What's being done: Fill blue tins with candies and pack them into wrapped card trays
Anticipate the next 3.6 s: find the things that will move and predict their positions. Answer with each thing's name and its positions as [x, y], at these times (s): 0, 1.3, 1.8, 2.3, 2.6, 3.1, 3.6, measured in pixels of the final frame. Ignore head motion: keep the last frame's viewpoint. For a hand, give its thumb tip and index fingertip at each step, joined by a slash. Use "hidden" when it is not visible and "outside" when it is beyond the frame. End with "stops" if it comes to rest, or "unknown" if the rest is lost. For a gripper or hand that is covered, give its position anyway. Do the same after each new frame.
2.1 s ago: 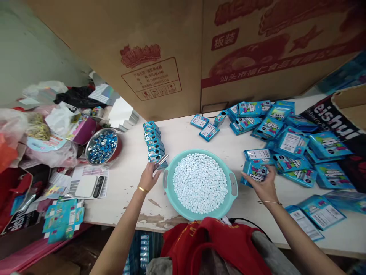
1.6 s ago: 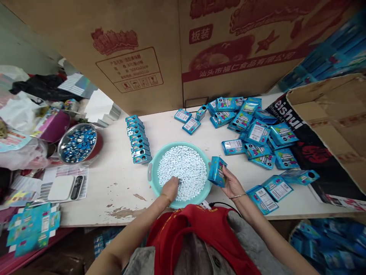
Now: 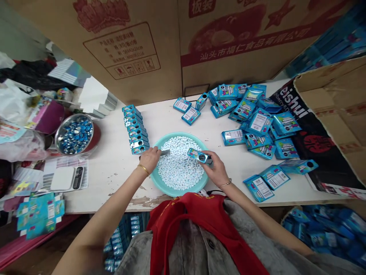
metal scoop: [164, 153] [190, 159] [173, 162] [190, 163] [186, 162] [185, 156] [185, 165]
blue candy tin: [200, 156] [196, 161] [207, 153] [212, 154] [196, 158] [197, 159] [209, 154]
left hand: [159, 155]/[162, 156] [182, 164]/[188, 156] [167, 165]/[170, 165] [180, 170]/[182, 165] [175, 167]/[178, 163] [173, 161]/[175, 161] [182, 171]/[186, 168]
right hand: [202, 163]/[202, 153] [197, 165]/[193, 156] [210, 160]/[211, 151] [213, 161]/[215, 151] [204, 165]/[200, 155] [201, 164]/[198, 155] [210, 160]/[213, 151]

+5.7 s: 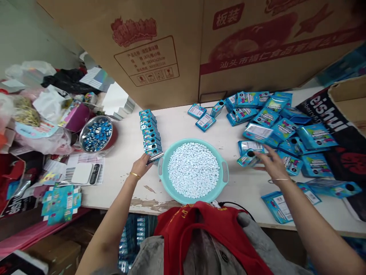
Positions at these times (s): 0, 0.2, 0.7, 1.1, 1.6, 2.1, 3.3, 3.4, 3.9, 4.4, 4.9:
metal scoop: [156, 157] [156, 156] [188, 168] [193, 171] [203, 167] [209, 169] [204, 170] [204, 170] [209, 169] [183, 160] [198, 166]
blue candy tin: [248, 158] [265, 172] [246, 188] [241, 177] [237, 170] [216, 173] [232, 165] [231, 167] [219, 173] [219, 168] [229, 165]
blue candy tin with white label: [257, 133] [242, 132] stops
left hand: [152, 163]/[151, 159] [155, 163]/[154, 156] [186, 171]/[187, 170] [193, 172]/[195, 170] [195, 173]/[195, 168] [200, 173]/[202, 173] [196, 177]/[197, 171] [194, 177]/[196, 171] [200, 174]/[208, 164] [177, 163]/[179, 163] [195, 171]/[199, 168]
right hand: [257, 153]/[262, 147] [287, 163]/[258, 163] [253, 188]/[246, 182] [244, 177]/[245, 171] [235, 178]/[240, 168] [217, 178]/[215, 168] [233, 174]/[237, 164] [233, 174]/[234, 164] [218, 177]/[213, 167] [225, 176]/[222, 165] [232, 174]/[234, 164]

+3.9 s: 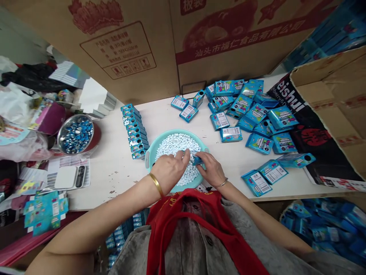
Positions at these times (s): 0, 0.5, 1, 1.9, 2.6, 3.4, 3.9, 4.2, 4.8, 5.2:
metal scoop: [188, 157] [168, 153] [183, 157] [184, 156] [186, 159] [186, 162] [192, 162] [155, 164] [133, 159] [136, 155]
blue candy tin: [197, 160] [198, 155] [207, 152] [194, 159] [206, 153] [192, 164] [192, 167] [156, 170] [134, 165] [136, 160]
blue candy tin: [260, 144] [260, 144] [260, 144] [260, 144] [260, 144] [260, 144] [260, 144] [257, 143] [234, 149] [232, 150]
left hand: [179, 162]/[188, 153] [162, 156]/[165, 156] [181, 162]/[184, 159] [171, 160]/[173, 160] [182, 167]/[187, 162] [176, 169]/[179, 168] [183, 170]/[183, 164] [150, 177]/[148, 171] [132, 168]/[129, 164] [139, 163]/[135, 157]
right hand: [199, 164]/[194, 155] [205, 162]/[202, 153] [211, 160]/[212, 150] [199, 164]/[194, 155] [210, 160]/[209, 151] [196, 168]/[191, 159] [203, 162]/[206, 152] [247, 141]/[258, 137] [229, 154]/[243, 144] unknown

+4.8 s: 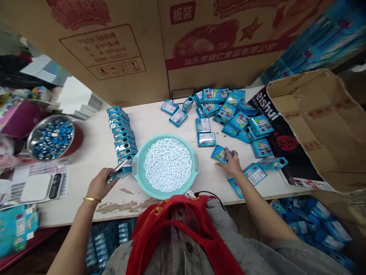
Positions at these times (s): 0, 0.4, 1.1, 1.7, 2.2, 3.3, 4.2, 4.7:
metal scoop: [120, 167] [122, 162] [172, 163] [169, 169] [176, 165] [171, 169] [159, 161] [175, 167]
blue candy tin: [120, 173] [123, 168] [126, 168] stops
blue candy tin: [221, 154] [219, 155] [213, 157] [188, 163] [182, 167] [189, 161] [190, 159] [197, 157]
left hand: [118, 177]/[115, 172] [126, 171]/[121, 164] [168, 169]/[173, 165] [161, 176]/[166, 169] [164, 172]/[171, 167] [163, 176]/[166, 170] [153, 164]/[157, 163] [169, 173]/[174, 167]

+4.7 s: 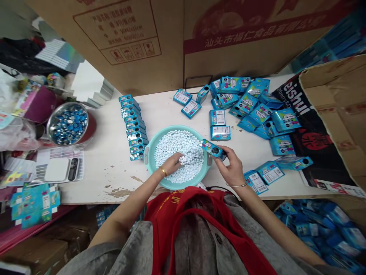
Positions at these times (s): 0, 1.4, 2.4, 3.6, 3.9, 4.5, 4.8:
metal scoop: [185, 158] [186, 160] [190, 158] [135, 161] [139, 159] [162, 151] [172, 157]
blue candy tin: [212, 149] [211, 151] [190, 158] [135, 164] [140, 163] [136, 162] [136, 162]
blue candy tin: [254, 183] [254, 183] [254, 183] [236, 164] [233, 169] [180, 172] [190, 178]
left hand: [179, 163]/[184, 158] [184, 165]/[187, 161] [181, 165]/[181, 165] [137, 169]/[133, 164] [138, 168]/[136, 162] [173, 167]/[174, 162] [175, 170]/[183, 168]
right hand: [216, 158]/[218, 147] [214, 159]/[216, 148] [196, 165]/[193, 155] [234, 168]/[242, 155] [243, 161]/[229, 156] [180, 187]/[188, 150] [182, 202]/[187, 159]

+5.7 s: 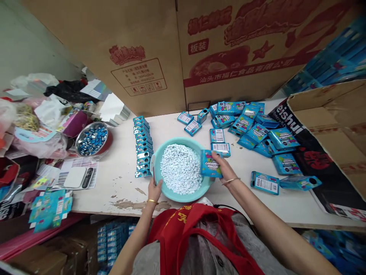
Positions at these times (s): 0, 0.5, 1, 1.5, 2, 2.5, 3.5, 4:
metal scoop: [154, 175] [172, 158] [186, 167] [197, 164] [204, 162] [212, 161] stops
teal basin of white candies: [182, 170] [198, 166] stops
blue candy tin: [212, 163] [229, 177] [236, 171] [243, 164] [234, 160] [218, 164] [234, 154] [217, 161]
left hand: [164, 179]/[160, 177] [174, 164]/[170, 164] [181, 171]/[184, 171] [198, 170]/[201, 165] [195, 168]/[196, 163] [199, 163]/[207, 156] [201, 168]/[203, 163] [198, 163]/[202, 161]
right hand: [212, 154]/[210, 154] [231, 166]/[228, 167] [237, 165]/[234, 164] [242, 163]/[243, 160] [234, 168]/[234, 158] [219, 172]/[214, 161] [236, 162]/[236, 153] [222, 169]/[216, 158]

